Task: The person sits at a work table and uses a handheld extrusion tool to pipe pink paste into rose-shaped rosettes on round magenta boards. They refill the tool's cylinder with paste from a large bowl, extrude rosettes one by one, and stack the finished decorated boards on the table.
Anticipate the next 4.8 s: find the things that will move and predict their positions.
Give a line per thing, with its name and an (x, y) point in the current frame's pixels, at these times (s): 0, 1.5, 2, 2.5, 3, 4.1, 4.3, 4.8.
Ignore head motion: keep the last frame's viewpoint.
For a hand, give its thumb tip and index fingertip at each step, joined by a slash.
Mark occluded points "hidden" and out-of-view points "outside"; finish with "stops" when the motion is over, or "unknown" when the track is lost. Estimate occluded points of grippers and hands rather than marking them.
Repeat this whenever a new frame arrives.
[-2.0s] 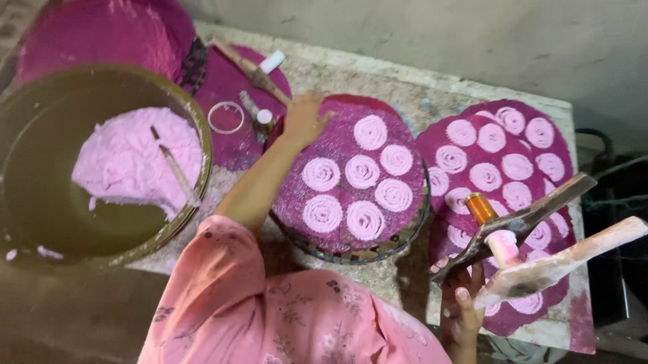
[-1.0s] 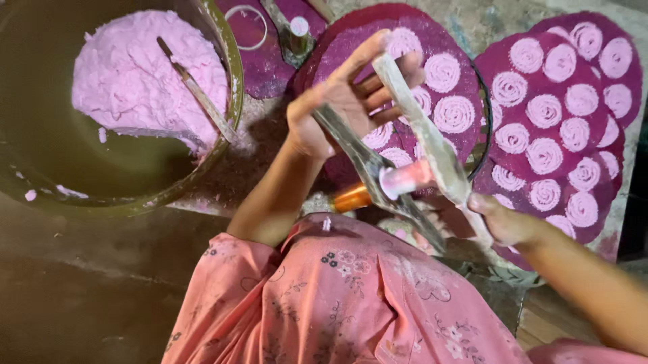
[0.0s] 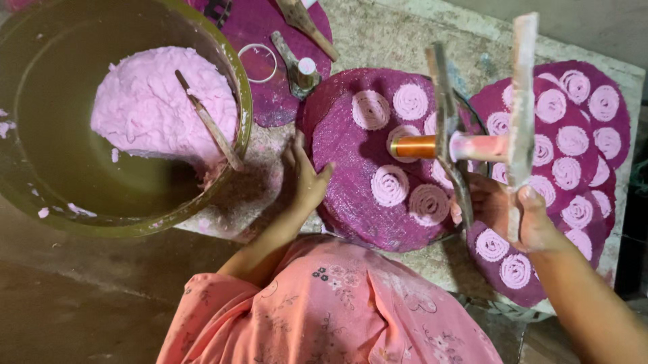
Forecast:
dark wooden press handle with orange cylinder: (442, 147) (405, 148) (382, 155) (376, 145) (382, 137) (386, 140) (366, 120) (393, 133)
pale wooden plunger handle with white piston: (519, 147) (468, 139) (432, 138) (416, 133) (424, 126) (427, 129) (404, 112) (434, 127)
left hand: (333, 157)/(298, 127) (332, 118)/(309, 76) (336, 88)/(354, 64) (319, 70)/(339, 63) (321, 52)/(342, 48) (330, 56)/(351, 54) (312, 27)/(334, 27) (344, 46)/(365, 45)
right hand: (526, 190)/(454, 183) (488, 185)/(436, 181) (464, 169)/(429, 189) (448, 162)/(437, 198) (456, 156)/(454, 197) (456, 158)/(451, 201) (429, 142)/(435, 179) (462, 159)/(453, 200)

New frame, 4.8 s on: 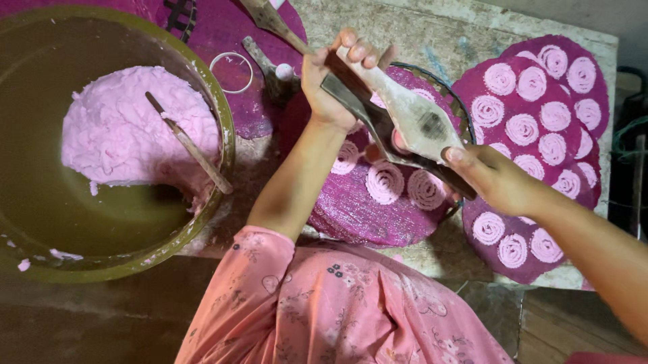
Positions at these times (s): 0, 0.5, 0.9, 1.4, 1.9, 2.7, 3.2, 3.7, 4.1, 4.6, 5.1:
dark wooden press handle with orange cylinder: (383, 133) (385, 146) (439, 142) (437, 172) (404, 166) (262, 144) (260, 159) (262, 154) (263, 156) (283, 153) (295, 153)
pale wooden plunger handle with white piston: (423, 123) (434, 133) (502, 138) (473, 163) (439, 161) (295, 138) (288, 160) (288, 155) (288, 157) (316, 162) (350, 174)
left hand: (322, 50)/(344, 47) (340, 132)/(355, 116) (343, 173)/(345, 152) (358, 194)/(347, 144) (349, 205)/(350, 194) (167, 181)/(126, 127) (172, 195)/(103, 167) (176, 186)/(121, 157) (172, 180)/(139, 169) (171, 179)/(133, 149) (182, 143)/(172, 115)
right hand: (454, 152)/(448, 193) (474, 169)/(430, 188) (519, 185)/(437, 177) (464, 196)/(416, 216) (423, 191)/(377, 215) (311, 176)/(230, 201) (290, 189)/(220, 216) (289, 186)/(223, 210) (293, 190)/(222, 211) (325, 200)/(242, 202) (331, 227)/(267, 176)

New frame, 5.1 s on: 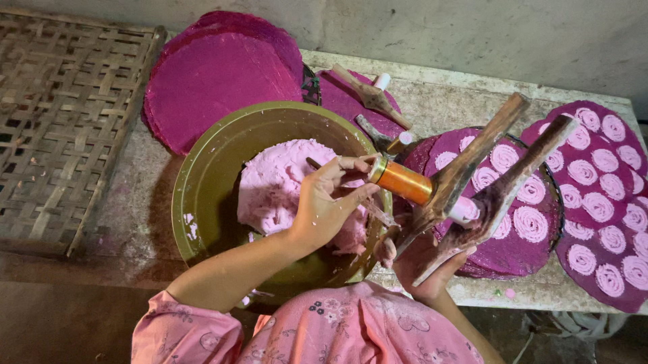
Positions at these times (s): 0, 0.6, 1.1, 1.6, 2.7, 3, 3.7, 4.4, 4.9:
dark wooden press handle with orange cylinder: (433, 196) (454, 201) (531, 195) (508, 209) (485, 182) (491, 184) (494, 188) (515, 187) (525, 195)
pale wooden plunger handle with white piston: (491, 208) (521, 222) (615, 216) (551, 190) (520, 169) (527, 169) (527, 177) (550, 184) (564, 199)
left hand: (374, 189)/(369, 169) (286, 202)/(293, 178) (455, 152)/(461, 129) (492, 143)/(506, 136) (443, 122)/(459, 128) (447, 120)/(465, 126) (448, 131)/(463, 133) (423, 204)/(431, 190) (430, 221)/(430, 213)
right hand: (478, 254)/(405, 218) (504, 271)/(430, 219) (614, 266)/(512, 228) (572, 207)/(521, 223) (547, 188)/(532, 212) (553, 188)/(542, 222) (564, 193)/(535, 224) (573, 217)/(520, 208) (579, 234)/(524, 219)

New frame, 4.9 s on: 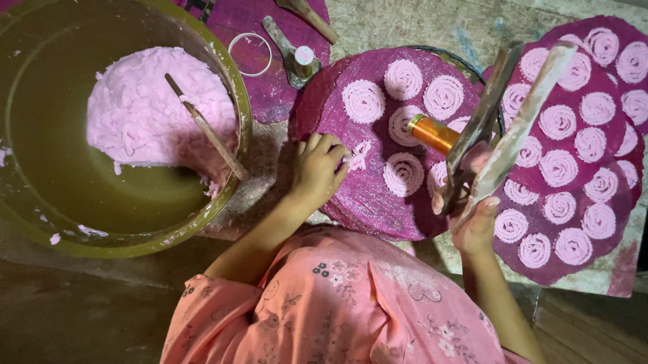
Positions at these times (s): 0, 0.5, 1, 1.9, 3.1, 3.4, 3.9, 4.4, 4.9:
dark wooden press handle with orange cylinder: (461, 147) (456, 155) (456, 155) (445, 141) (360, 134) (361, 121) (373, 116) (386, 140) (395, 130)
pale wooden plunger handle with white piston: (502, 157) (498, 157) (500, 155) (486, 141) (393, 124) (394, 110) (405, 104) (417, 127) (422, 113)
left hand: (346, 165)/(347, 156) (334, 152)/(336, 147) (288, 130)/(289, 112) (233, 119)/(199, 70) (288, 44)/(318, 70) (293, 28)/(319, 56) (313, 29)/(335, 50) (325, 59)/(346, 79) (349, 20)/(363, 50)
right hand: (499, 202)/(456, 174) (490, 210)/(457, 171) (489, 213)/(449, 177) (491, 195)/(447, 172) (424, 144)/(421, 154) (417, 131)/(416, 123) (431, 126)/(432, 123) (450, 151)/(441, 161) (448, 136)/(443, 143)

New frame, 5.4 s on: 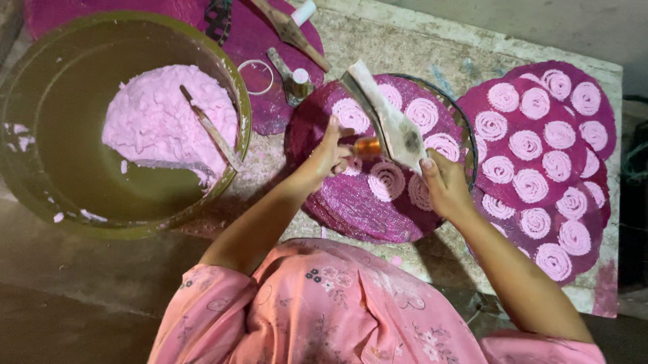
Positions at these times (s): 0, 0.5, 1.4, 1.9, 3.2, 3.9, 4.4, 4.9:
dark wooden press handle with orange cylinder: (383, 144) (436, 152) (402, 165) (407, 205) (107, 142) (139, 129) (152, 117) (68, 89)
pale wooden plunger handle with white piston: (401, 133) (461, 147) (426, 162) (433, 204) (243, 173) (136, 39) (143, 21) (54, 22)
long paste-covered spoon: (211, 128) (211, 128) (211, 128) (211, 128) (211, 128) (235, 120) (218, 136) (191, 163)
left hand: (333, 115)/(349, 127) (349, 173)/(360, 143) (188, 88)/(148, 34) (251, 127)/(226, 72) (98, 169)/(130, 159) (161, 125)/(143, 86) (160, 112)/(98, 43) (89, 74)/(68, 56)
right hand: (425, 156)/(417, 167) (468, 181)/(436, 186) (411, 214)/(392, 198) (401, 257)/(395, 229) (285, 159)/(301, 168) (257, 148)/(254, 129) (235, 157)/(229, 141) (225, 171)/(207, 147)

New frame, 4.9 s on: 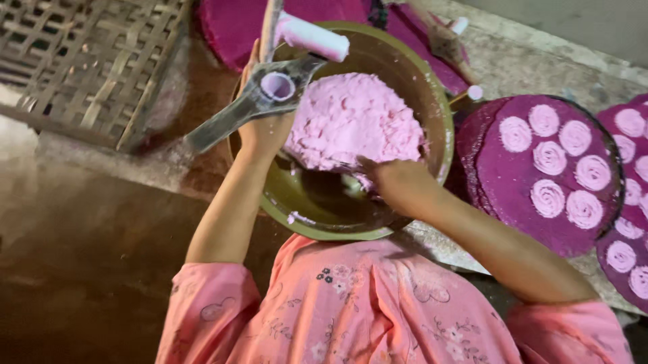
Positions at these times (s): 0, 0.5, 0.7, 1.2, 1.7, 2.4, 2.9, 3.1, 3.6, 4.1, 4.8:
dark wooden press handle with orange cylinder: (271, 91) (279, 92) (298, 114) (323, 141) (319, 132) (286, 100) (301, 129) (316, 130) (312, 126) (280, 104) (295, 83)
pale wooden plunger handle with white piston: (281, 26) (289, 32) (322, 46) (386, 110) (391, 87) (319, 13) (346, 51) (381, 82) (372, 73) (318, 20) outside
long paste-covered spoon: (354, 169) (377, 187) (397, 174) (421, 152) (421, 133) (380, 141) (398, 128) (402, 133) (399, 134) (352, 139) (375, 111)
left hand: (298, 78)/(277, 59) (308, 86)/(283, 57) (317, 104)/(308, 63) (352, 164)/(349, 120) (354, 154)/(357, 114) (313, 97)/(309, 69) (323, 130)/(298, 56) (350, 139)/(339, 103) (342, 142)/(333, 90) (295, 95)/(291, 45) (316, 98)/(320, 93)
right hand: (382, 178)/(363, 153) (386, 191)/(379, 187) (428, 175)/(426, 183) (397, 167)/(383, 154) (387, 146)/(381, 136) (389, 154)/(385, 130) (409, 133)/(401, 123) (382, 151)/(381, 142) (370, 144)/(373, 136) (366, 156)/(362, 138) (396, 118)/(413, 55)

